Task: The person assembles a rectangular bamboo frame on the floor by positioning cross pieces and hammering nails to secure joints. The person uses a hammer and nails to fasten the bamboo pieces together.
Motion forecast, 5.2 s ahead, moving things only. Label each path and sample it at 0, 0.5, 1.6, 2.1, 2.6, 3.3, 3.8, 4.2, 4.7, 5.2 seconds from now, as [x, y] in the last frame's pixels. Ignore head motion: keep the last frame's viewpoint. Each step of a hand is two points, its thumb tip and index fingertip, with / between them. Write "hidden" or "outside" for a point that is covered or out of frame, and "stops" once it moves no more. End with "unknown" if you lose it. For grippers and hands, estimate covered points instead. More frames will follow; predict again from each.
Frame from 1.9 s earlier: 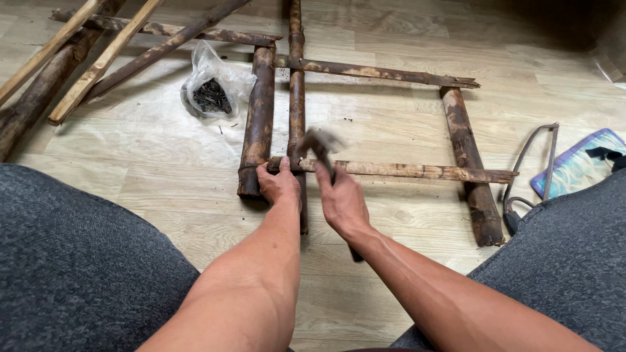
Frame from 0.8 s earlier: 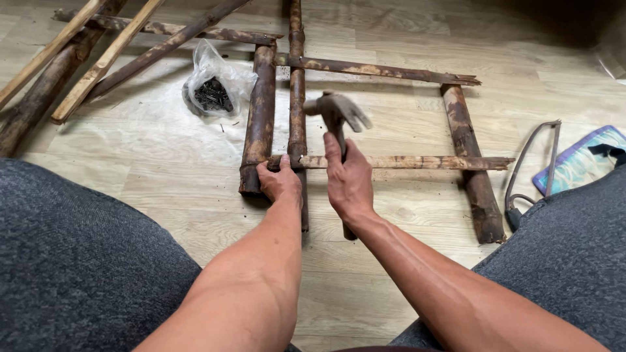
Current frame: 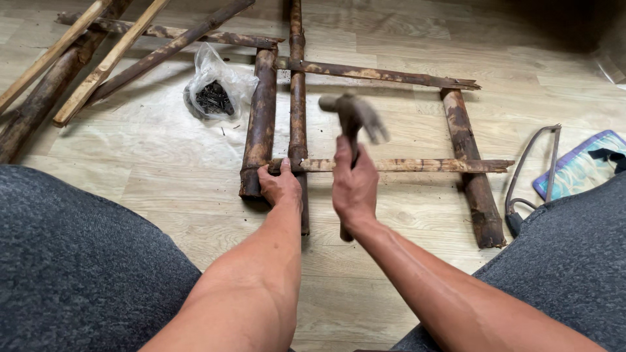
claw hammer: [349, 158] [335, 170] [332, 192] [329, 192] [334, 187] [334, 170] [330, 192] [332, 193] [364, 194] [365, 202]
pale split bamboo slat: [391, 165] [387, 164] [389, 166] [388, 166] [386, 167] [384, 166] [384, 169] [381, 168] [383, 171] [384, 181]
right hand: [339, 144]/[332, 167] [324, 147]/[323, 174] [315, 171]/[324, 191] [310, 172]/[318, 197] [319, 161]/[326, 190] [320, 148]/[320, 172] [311, 169]/[323, 200] [319, 171]/[322, 197] [350, 176]/[355, 194] [353, 185]/[356, 198]

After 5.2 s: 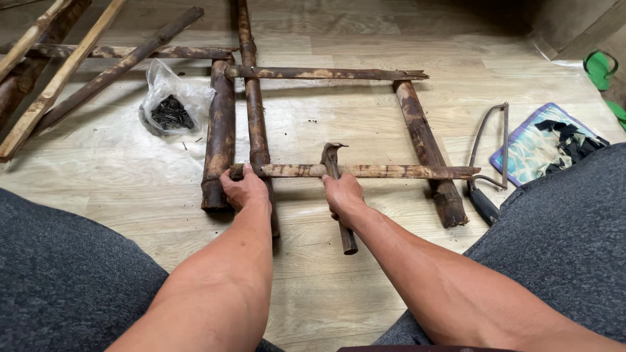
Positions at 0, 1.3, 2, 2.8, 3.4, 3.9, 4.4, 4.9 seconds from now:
claw hammer: [339, 194] [328, 185] [330, 183] [323, 182] [315, 176] [315, 175] [330, 170] [396, 179]
small metal nail: hidden hidden hidden hidden hidden hidden [239, 124] [349, 145]
left hand: [247, 167]/[230, 172] [249, 168]/[231, 174] [246, 169]/[230, 173] [226, 170]/[224, 177] [205, 155]/[202, 158] [202, 150]/[196, 152] [245, 121]/[238, 123] [356, 142]/[355, 138]
right hand: [325, 178]/[330, 190] [315, 165]/[319, 179] [318, 164]/[320, 176] [308, 164]/[314, 175] [300, 166]/[309, 170] [299, 167]/[308, 173] [316, 156]/[322, 166] [387, 160]/[387, 172]

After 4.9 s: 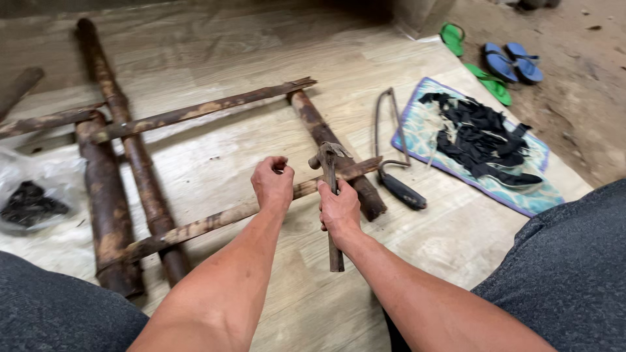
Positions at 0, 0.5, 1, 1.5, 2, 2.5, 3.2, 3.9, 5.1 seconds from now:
claw hammer: [333, 198] [364, 194] [367, 187] [364, 183] [367, 184] [366, 184] [377, 191] [379, 187] [374, 194]
pale split bamboo slat: [256, 206] [256, 206] [256, 206] [256, 206] [256, 206] [256, 206] [268, 200] stops
small metal nail: [279, 170] [339, 174] [343, 183] hidden hidden hidden [339, 167] [339, 168] hidden
left hand: [285, 166]/[284, 161] [340, 170]/[335, 169] [342, 181]/[337, 181] [342, 163]/[337, 164] [334, 166]/[329, 167] [336, 170]/[333, 172] [343, 165]/[339, 166] [341, 168]/[336, 167] [343, 175]/[337, 173]
right hand: [319, 182]/[323, 193] [355, 175]/[355, 185] [360, 170]/[359, 179] [357, 166]/[355, 175] [354, 176]/[359, 175] [353, 179]/[358, 179] [364, 178]/[368, 184] [367, 166]/[367, 181] [363, 173]/[369, 179]

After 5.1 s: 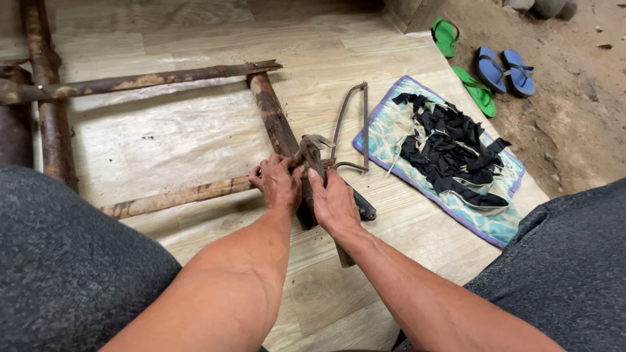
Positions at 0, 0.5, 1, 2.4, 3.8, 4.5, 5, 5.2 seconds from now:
claw hammer: [325, 194] [327, 194] [325, 194] [327, 172] [325, 190] [331, 170] stops
right hand: [313, 169]/[323, 176] [314, 170]/[323, 178] [312, 170]/[324, 179] [315, 156]/[324, 160] [312, 168]/[323, 170] [317, 152]/[327, 159] [320, 154]/[329, 160] [317, 158]/[328, 160]

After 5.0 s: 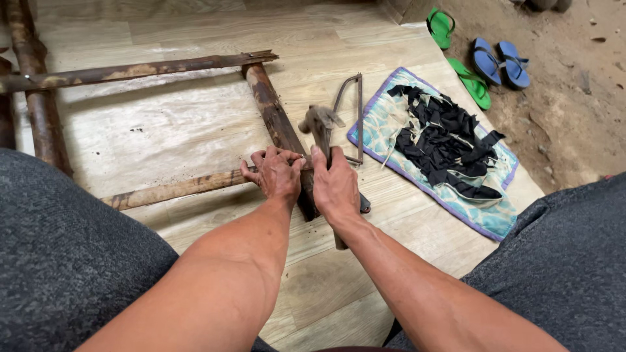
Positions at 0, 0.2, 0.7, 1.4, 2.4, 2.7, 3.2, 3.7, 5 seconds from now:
claw hammer: [329, 168] [327, 167] [331, 163] [335, 175] [329, 155] [327, 183] [323, 191] stops
left hand: [304, 163]/[300, 163] [305, 161]/[299, 161] [304, 165]/[297, 156] [304, 162]/[301, 162] [303, 163]/[302, 162] [304, 162]/[301, 160] [288, 164]/[284, 152] [292, 168]/[288, 157] [295, 169]/[297, 159]
right hand: [315, 148]/[324, 154] [312, 151]/[323, 153] [319, 140]/[327, 149] [326, 150]/[330, 168] [316, 139]/[326, 146] [311, 161]/[322, 164] [307, 170]/[318, 166] [304, 173]/[318, 173] [313, 169]/[327, 175]

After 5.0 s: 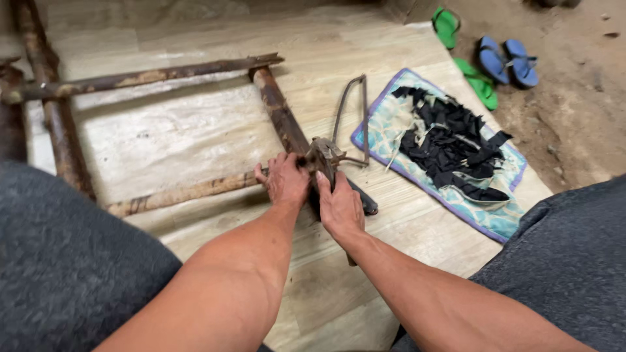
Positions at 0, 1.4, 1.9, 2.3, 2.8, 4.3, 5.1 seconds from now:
claw hammer: [334, 194] [340, 196] [345, 183] [354, 208] [340, 211] [324, 194] [331, 196]
left hand: [301, 172]/[303, 163] [289, 170]/[282, 167] [294, 164]/[276, 165] [291, 164]/[273, 166] [289, 166]/[272, 167] [284, 168]/[281, 168] [284, 167]/[278, 166]
right hand: [320, 172]/[333, 178] [331, 180]/[341, 180] [343, 157]/[342, 169] [340, 195]/[352, 196] [320, 201]/[342, 193] [305, 185]/[319, 186] [311, 169]/[323, 175]

